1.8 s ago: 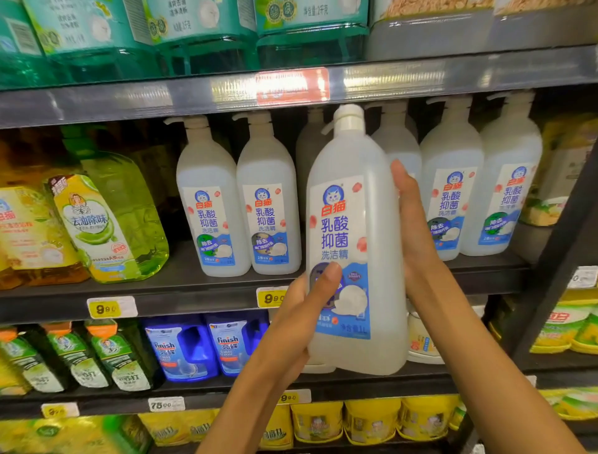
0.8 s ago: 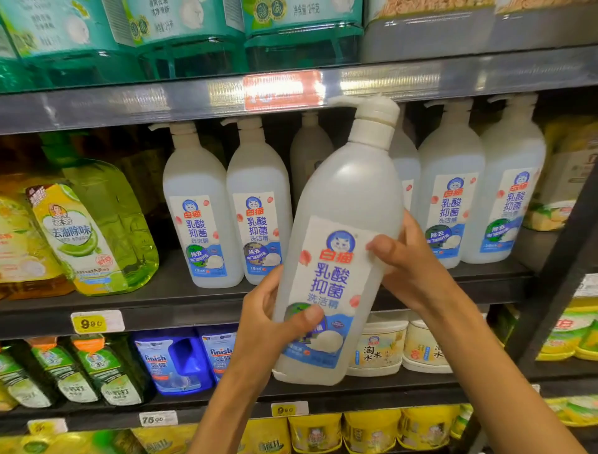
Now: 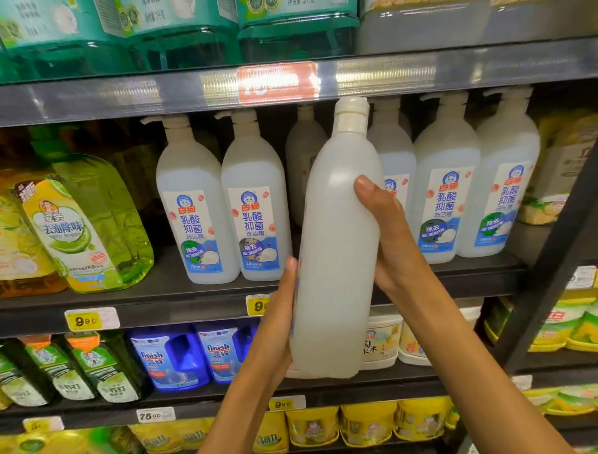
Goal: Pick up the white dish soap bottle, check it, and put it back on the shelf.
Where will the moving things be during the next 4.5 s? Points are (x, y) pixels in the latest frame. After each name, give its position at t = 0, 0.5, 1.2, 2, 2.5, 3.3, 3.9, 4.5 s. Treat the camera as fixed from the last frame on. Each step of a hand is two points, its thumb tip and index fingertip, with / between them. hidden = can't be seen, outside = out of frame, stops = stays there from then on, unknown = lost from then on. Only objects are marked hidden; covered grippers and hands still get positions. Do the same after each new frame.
white dish soap pump bottle: (336, 248) (325, 258) (339, 267) (329, 203) (319, 197) stops
white dish soap pump bottle: (396, 168) (396, 168) (396, 168) (396, 168) (396, 168) (396, 168) (449, 174) (582, 235)
left hand: (291, 257)/(327, 272) (279, 256)/(318, 257) (304, 272)/(334, 281) (340, 266)/(293, 222) (329, 249)/(289, 216) (336, 258)/(318, 220) (392, 264)/(354, 221) (432, 284)/(382, 238)
right hand: (346, 188)/(329, 174) (339, 176)/(322, 180) (364, 188)/(327, 184) (299, 173)/(352, 139) (310, 188)/(346, 147) (391, 130)/(422, 132) (371, 182)/(408, 133) (466, 204)/(474, 158)

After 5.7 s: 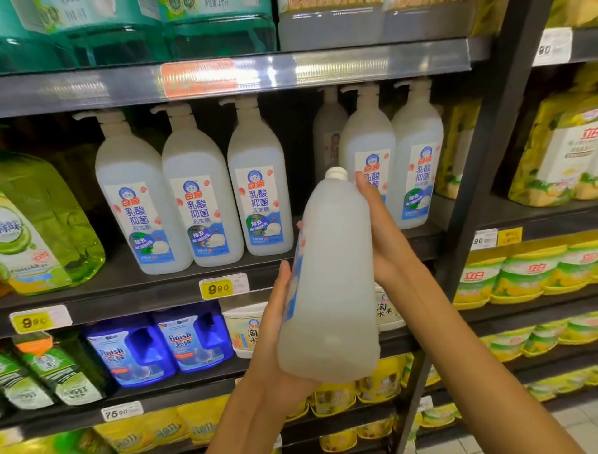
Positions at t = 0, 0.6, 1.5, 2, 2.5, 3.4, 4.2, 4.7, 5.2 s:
white dish soap pump bottle: (332, 276) (357, 244) (374, 240) (364, 255) (351, 255) (362, 210) (371, 202) (349, 198) (328, 183)
left hand: (294, 264)/(340, 272) (319, 265)/(351, 261) (329, 260)/(362, 261) (331, 249)/(357, 254) (331, 257)/(356, 257) (346, 290)/(313, 223) (380, 263)/(337, 207) (365, 258)/(336, 233) (337, 235)/(304, 210)
right hand: (354, 180)/(334, 191) (360, 149)/(346, 170) (402, 165)/(384, 170) (365, 182)/(357, 194) (347, 177)/(339, 191) (379, 214)/(360, 149) unknown

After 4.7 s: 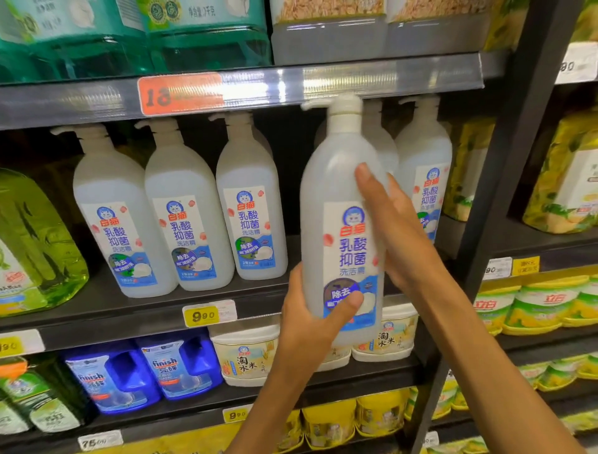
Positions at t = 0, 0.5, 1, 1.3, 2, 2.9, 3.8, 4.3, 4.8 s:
white dish soap pump bottle: (343, 229) (323, 209) (318, 200) (315, 199) (311, 194) stops
white dish soap pump bottle: (381, 154) (381, 154) (381, 154) (381, 154) (381, 154) (429, 197) (401, 241) (416, 254) (432, 280)
left hand: (361, 297)/(330, 264) (332, 266)/(299, 234) (330, 252)/(295, 224) (327, 248)/(284, 224) (342, 252)/(314, 208) (421, 258)/(372, 207) (361, 271)/(387, 275) (383, 272)/(394, 262) (397, 271)/(433, 263)
right hand: (360, 176)/(346, 174) (325, 179)/(331, 165) (315, 182)/(339, 157) (318, 184)/(350, 146) (354, 150)/(381, 148) (433, 183)/(439, 141) (461, 122)/(414, 128) (427, 150)/(410, 167) (428, 194)/(412, 207)

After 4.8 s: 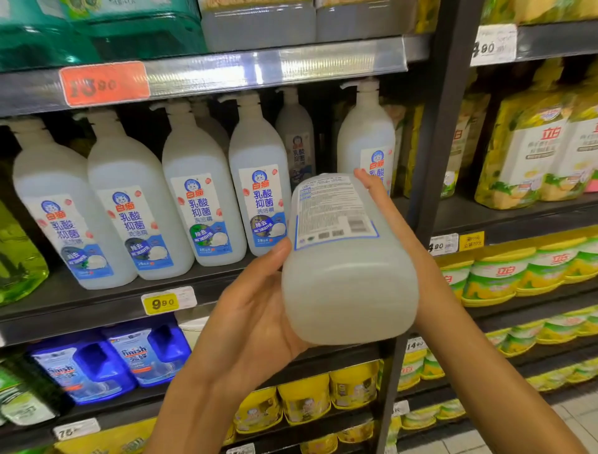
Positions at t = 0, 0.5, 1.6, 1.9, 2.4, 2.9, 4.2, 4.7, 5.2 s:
white dish soap pump bottle: (342, 253) (329, 240) (315, 224) (316, 199) (313, 206) (321, 235) (330, 180) stops
left hand: (300, 244)/(339, 236) (288, 253)/(325, 250) (280, 249)/(322, 244) (344, 291)/(316, 238) (336, 293)/(313, 242) (312, 259)/(316, 249) (325, 224)/(310, 216) (319, 228)/(311, 215) (320, 214)/(314, 202)
right hand: (356, 174)/(338, 188) (346, 146)/(328, 160) (333, 138)/(305, 150) (312, 165)/(320, 130) (308, 220)/(311, 136) (335, 167)/(325, 170) (335, 160)/(345, 145) (335, 163)/(340, 144) (338, 148)/(340, 136)

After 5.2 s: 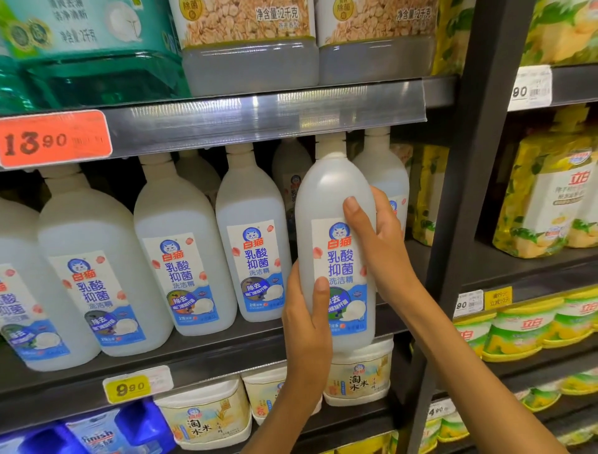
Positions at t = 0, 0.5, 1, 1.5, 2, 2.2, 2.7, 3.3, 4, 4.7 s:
white dish soap pump bottle: (335, 245) (331, 236) (325, 229) (313, 223) stops
white dish soap pump bottle: (385, 187) (385, 187) (385, 187) (385, 187) (384, 219) (390, 223) (410, 237) (417, 322) (448, 438) outside
left hand: (326, 284)/(318, 263) (332, 283)/(295, 256) (327, 286)/(289, 250) (318, 288)/(293, 238) (351, 284)/(341, 242) (352, 277)/(339, 238) (358, 277)/(342, 241) (365, 328)/(362, 302) (412, 357)/(438, 387) (322, 378)/(376, 353)
right hand: (348, 207)/(348, 189) (353, 213)/(352, 191) (333, 231)/(359, 192) (342, 225)/(367, 190) (362, 195)/(396, 183) (361, 206)/(407, 184) (359, 236)/(427, 207) (452, 209)/(401, 214) (482, 212)/(403, 200) (406, 226)/(377, 238)

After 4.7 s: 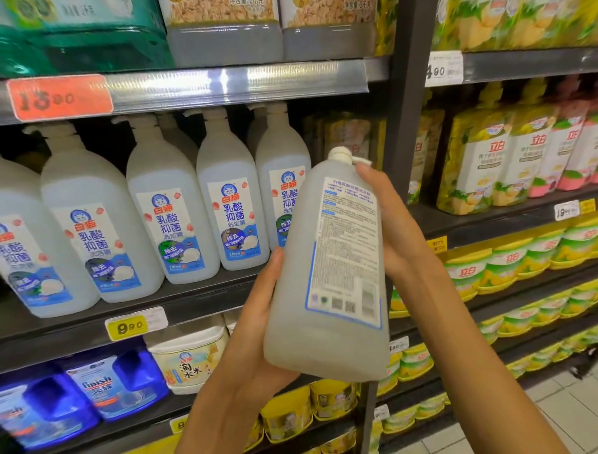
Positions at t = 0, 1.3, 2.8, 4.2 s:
white dish soap pump bottle: (332, 267) (331, 234) (337, 175) (339, 177)
left hand: (287, 258)/(326, 252) (302, 269)/(335, 266) (311, 224)/(307, 207) (280, 130)/(265, 133)
right hand: (351, 171)/(329, 179) (357, 176)/(325, 178) (328, 160)/(363, 135) (344, 192)/(357, 176)

